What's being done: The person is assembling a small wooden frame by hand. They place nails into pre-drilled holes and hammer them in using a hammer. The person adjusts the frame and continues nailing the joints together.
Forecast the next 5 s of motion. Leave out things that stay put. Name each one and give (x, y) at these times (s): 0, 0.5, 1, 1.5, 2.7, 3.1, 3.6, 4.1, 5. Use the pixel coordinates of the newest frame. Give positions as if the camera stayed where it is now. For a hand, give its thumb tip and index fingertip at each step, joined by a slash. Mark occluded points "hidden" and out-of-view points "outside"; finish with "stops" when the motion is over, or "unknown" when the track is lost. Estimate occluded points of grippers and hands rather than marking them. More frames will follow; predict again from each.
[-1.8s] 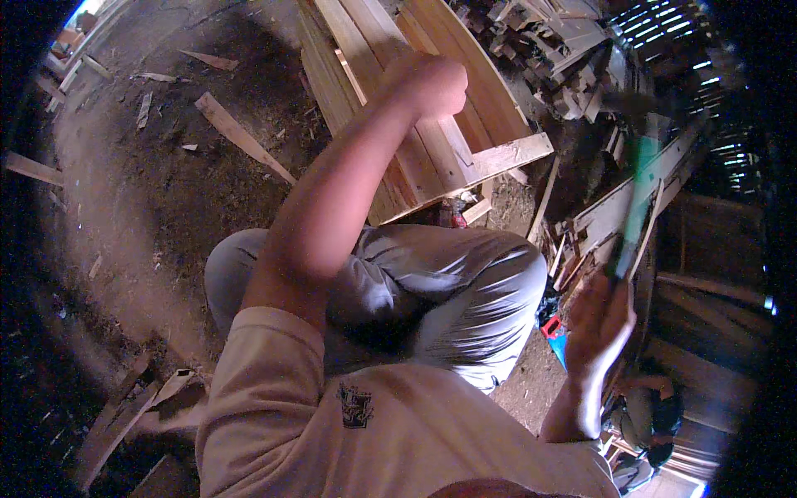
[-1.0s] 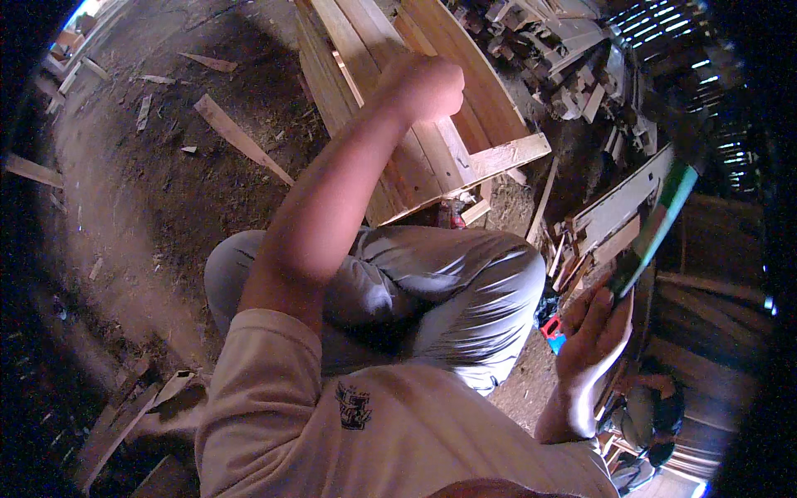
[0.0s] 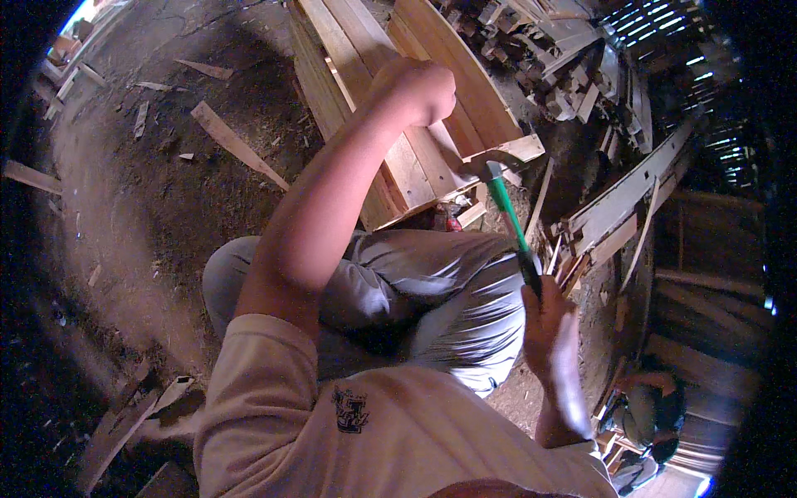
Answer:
green-handled claw hammer: (508, 212) (589, 274) (558, 306) (569, 316) stops
long thin wooden slat: (539, 199) (539, 199) (539, 199) (539, 199) (543, 207) (552, 219) (488, 80) (412, 58) (416, 88)
slatted wooden frame: (407, 100) (421, 106) (411, 118) (403, 123) (397, 118) (411, 106) (411, 93) (410, 89) (410, 96)
left hand: (442, 94)/(429, 95) (441, 92)/(408, 93) (424, 75)/(380, 85) (408, 64)/(368, 78) (398, 57)/(362, 76) (417, 74)/(381, 90) (413, 47)/(405, 35) (427, 55)/(425, 39) (421, 62)/(405, 57)
right hand: (527, 288)/(533, 287) (541, 302)/(542, 305) (493, 334)/(499, 333) (522, 311)/(533, 310) (504, 251)/(510, 254) (534, 258)/(531, 256) (532, 201)/(532, 182) (458, 136)/(458, 117) (461, 182)/(464, 134)

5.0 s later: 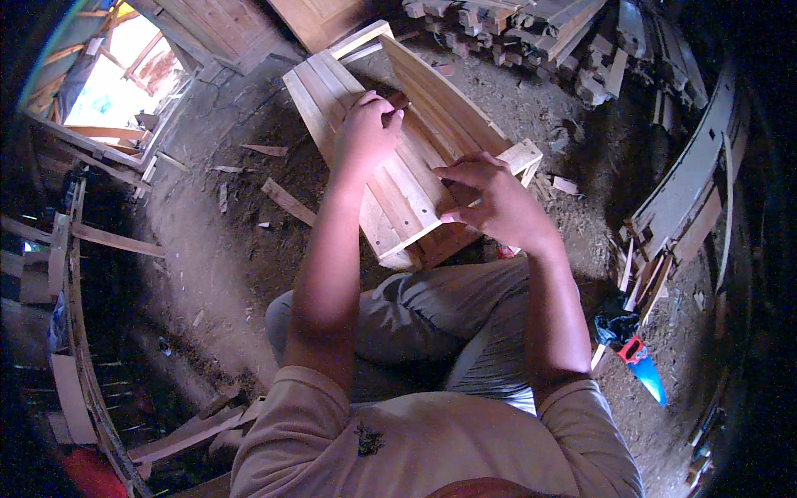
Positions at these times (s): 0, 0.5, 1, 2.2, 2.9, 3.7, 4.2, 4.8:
long thin wooden slat: (401, 139) (408, 145) (364, 139) (359, 138) (408, 147) stops
slatted wooden frame: (405, 147) (406, 147) (417, 168) (412, 167) (422, 154) (410, 150) stops
left hand: (400, 113)/(390, 112) (405, 120)/(391, 117) (376, 113)/(368, 112) (372, 112)/(363, 112) (408, 117)/(396, 115) (406, 118)/(393, 118) (406, 118)/(398, 117) (404, 118)/(392, 119)
right hand: (452, 220)/(441, 173) (445, 223)/(439, 175) (573, 265)/(587, 255) (608, 334)/(613, 323) (576, 270)/(588, 246) (464, 191)/(469, 170) (459, 192)/(460, 175) (459, 192)/(459, 182)

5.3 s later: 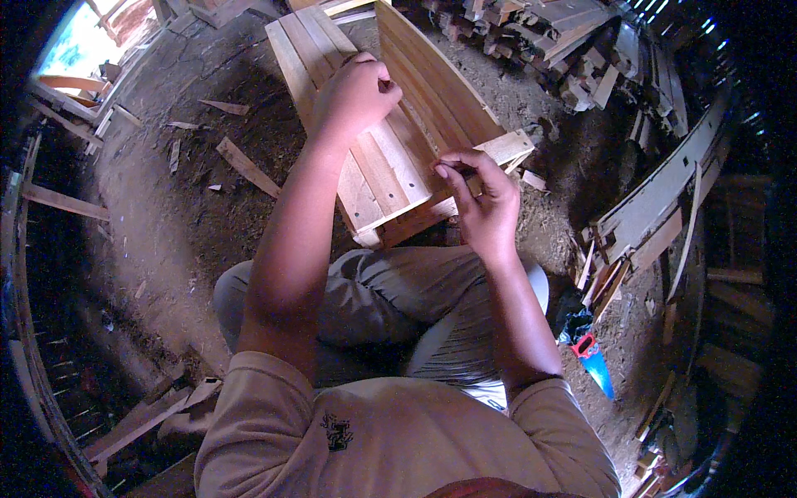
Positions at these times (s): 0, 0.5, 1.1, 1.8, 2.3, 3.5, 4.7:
long thin wooden slat: (395, 121) (387, 109) (384, 112) (332, 91) (388, 80) (365, 74) (368, 81)
left hand: (395, 86)/(381, 84) (392, 77)/(381, 76) (387, 85)/(375, 81) (357, 71)/(355, 65) (377, 144)/(395, 103) (361, 135)/(367, 114) (420, 166)/(436, 153)
right hand: (444, 172)/(445, 160) (457, 177)/(446, 157) (440, 172)/(440, 157) (418, 189)/(423, 165) (407, 172)/(412, 156) (404, 176)/(410, 159) (514, 351)/(512, 347)

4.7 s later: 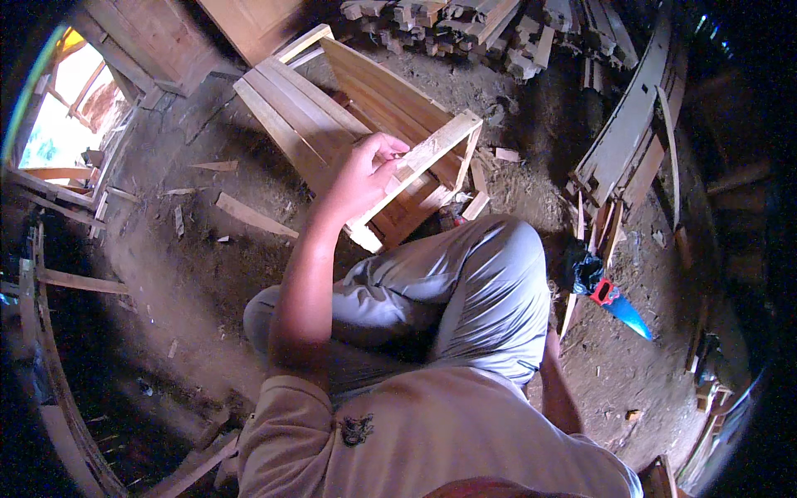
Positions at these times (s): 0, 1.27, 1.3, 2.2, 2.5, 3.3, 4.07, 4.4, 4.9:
green-handled claw hammer: hidden (479, 158) (478, 155) (483, 142) (479, 151) (454, 178) (515, 177) (505, 173) (520, 121)
left hand: (395, 165)/(406, 151) (410, 160)/(414, 153) (411, 160)/(414, 152) (410, 165)/(409, 161) (410, 161)/(411, 156) (411, 163)/(409, 158) (403, 139)/(409, 134) (392, 127)/(381, 128) (394, 127)/(387, 128)
right hand: (540, 320)/(538, 317) (522, 233)/(521, 198) (521, 231)/(519, 197) (521, 235)/(524, 198) (520, 238)/(524, 200) (517, 240)/(516, 205) (549, 260)/(552, 240) (545, 256)/(547, 226) (538, 227)/(540, 191)

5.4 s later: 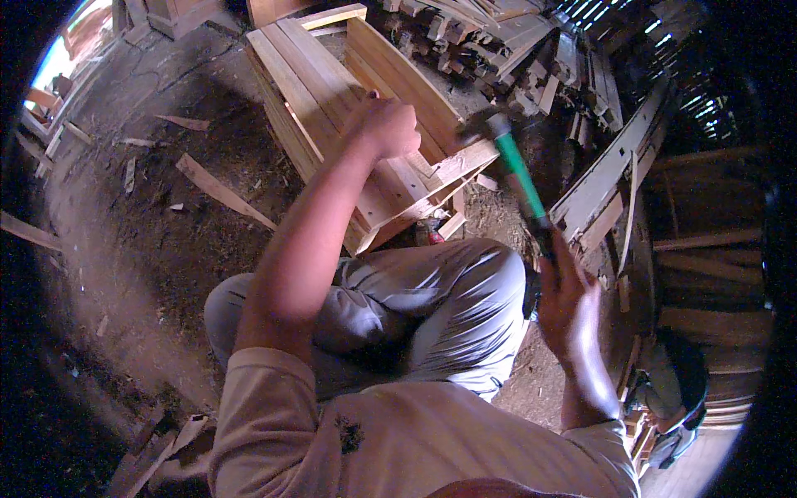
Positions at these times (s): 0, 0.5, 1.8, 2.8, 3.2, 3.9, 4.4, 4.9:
green-handled claw hammer: (521, 177) (583, 169) (618, 178) (575, 195) (588, 202) (599, 205) (633, 243) (546, 199)
right hand: (551, 261)/(557, 226) (555, 265)/(566, 232) (580, 267)/(580, 248) (546, 285)/(563, 254) (549, 279)/(552, 272) (559, 277)/(556, 274) (545, 287)/(548, 281) (543, 279)/(553, 265)

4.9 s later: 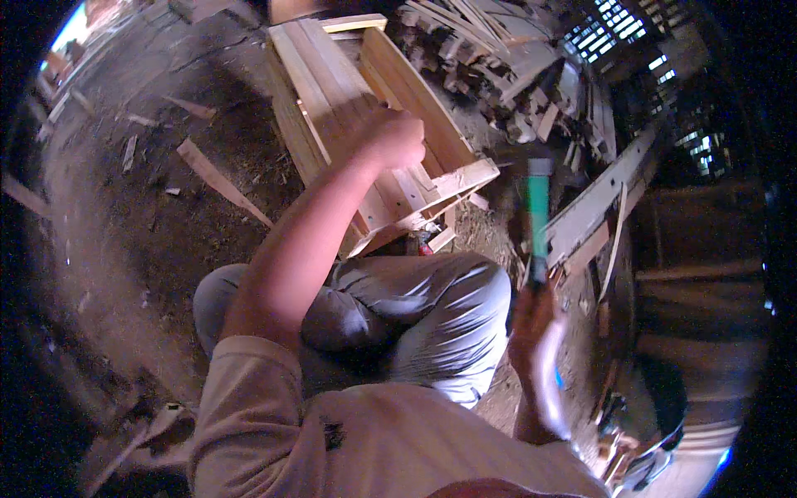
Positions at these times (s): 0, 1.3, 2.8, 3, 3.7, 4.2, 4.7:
green-handled claw hammer: (539, 218) (496, 229) (521, 215) (608, 245) (577, 211) (535, 216) (460, 228)
right hand: (531, 292)/(541, 281) (514, 293)/(513, 292) (522, 288)/(526, 285) (526, 297)/(531, 288) (531, 285)/(536, 285) (514, 285)/(520, 282) (488, 291)/(495, 280)

